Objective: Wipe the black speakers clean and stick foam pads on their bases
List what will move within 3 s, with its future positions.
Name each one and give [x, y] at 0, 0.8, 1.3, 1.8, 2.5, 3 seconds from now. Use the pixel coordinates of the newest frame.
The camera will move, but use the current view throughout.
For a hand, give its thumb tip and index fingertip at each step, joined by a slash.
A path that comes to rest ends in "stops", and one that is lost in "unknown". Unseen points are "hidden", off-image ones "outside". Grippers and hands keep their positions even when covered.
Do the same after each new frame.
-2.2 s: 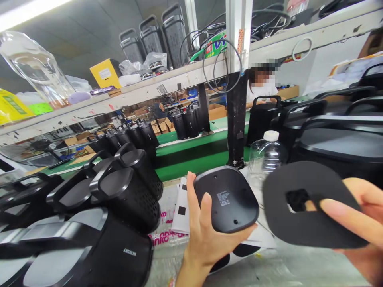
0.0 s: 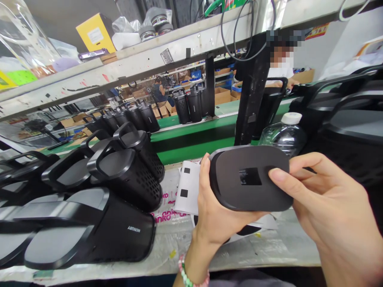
black portable speaker with handle: [236, 180] [242, 179] [243, 179] [243, 178] [241, 178] [244, 179]
left hand: [267, 210]/[202, 158] [266, 206]/[205, 155] [268, 205]/[206, 155] [268, 204]/[208, 155] [270, 206]/[208, 156] [274, 204]/[221, 160]

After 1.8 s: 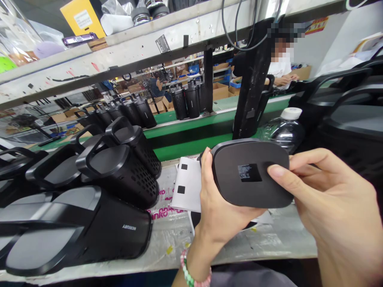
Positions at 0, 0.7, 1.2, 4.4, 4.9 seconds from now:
black portable speaker with handle: [242, 175] [240, 174] [243, 175] [186, 201] [187, 202]
left hand: [266, 201]/[206, 151] [268, 203]/[206, 152] [272, 201]/[220, 156] [171, 222]/[148, 207] [180, 221]/[148, 205]

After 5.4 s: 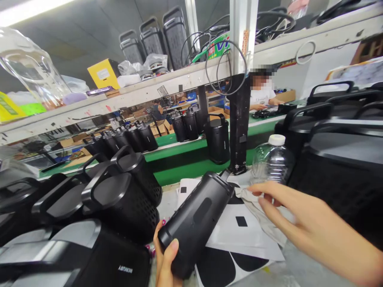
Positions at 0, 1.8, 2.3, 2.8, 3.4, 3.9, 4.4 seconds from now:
black portable speaker with handle: [196, 222] [216, 217] [222, 225] [217, 226] [217, 229] [220, 225] [222, 223]
white wiping cloth: [263, 209] [252, 148] [234, 158] [217, 167] [284, 119] [235, 175] [182, 236]
clear plastic bottle with white cap: [272, 165] [260, 172] [252, 153] [245, 135] [243, 138] [247, 149] [254, 165]
left hand: [171, 233]/[160, 222] [176, 230]/[166, 208] [188, 278]/[170, 218] [191, 265]/[164, 220] [192, 251]/[166, 220] [194, 268]/[166, 222] [195, 272]/[169, 228]

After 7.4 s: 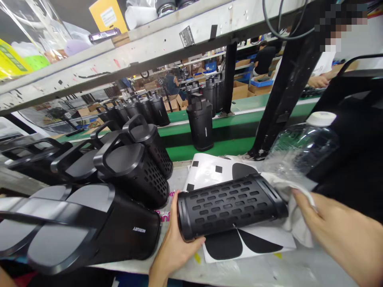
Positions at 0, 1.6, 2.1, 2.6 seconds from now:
black portable speaker with handle: [230, 207] [255, 238] [287, 239] [260, 203]
white wiping cloth: hidden hidden outside [322, 155]
left hand: [197, 234]/[174, 193] [168, 214]/[175, 201] unknown

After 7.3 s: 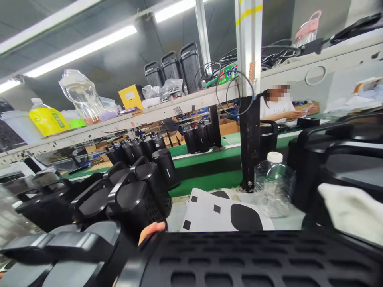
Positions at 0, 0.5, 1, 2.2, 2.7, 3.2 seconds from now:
black portable speaker with handle: hidden [232, 236] [233, 237] [197, 163] stops
white wiping cloth: hidden [327, 237] [308, 240] [196, 164] [206, 182] [236, 258]

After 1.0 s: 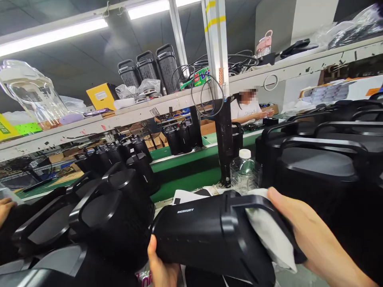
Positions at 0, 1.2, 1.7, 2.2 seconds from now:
black portable speaker with handle: [212, 238] [178, 165] stops
white wiping cloth: [271, 230] [178, 167] [186, 185] [215, 258]
right hand: [265, 192]/[254, 213] [169, 171]/[171, 169] [179, 166]/[180, 177] [215, 228]/[206, 220]

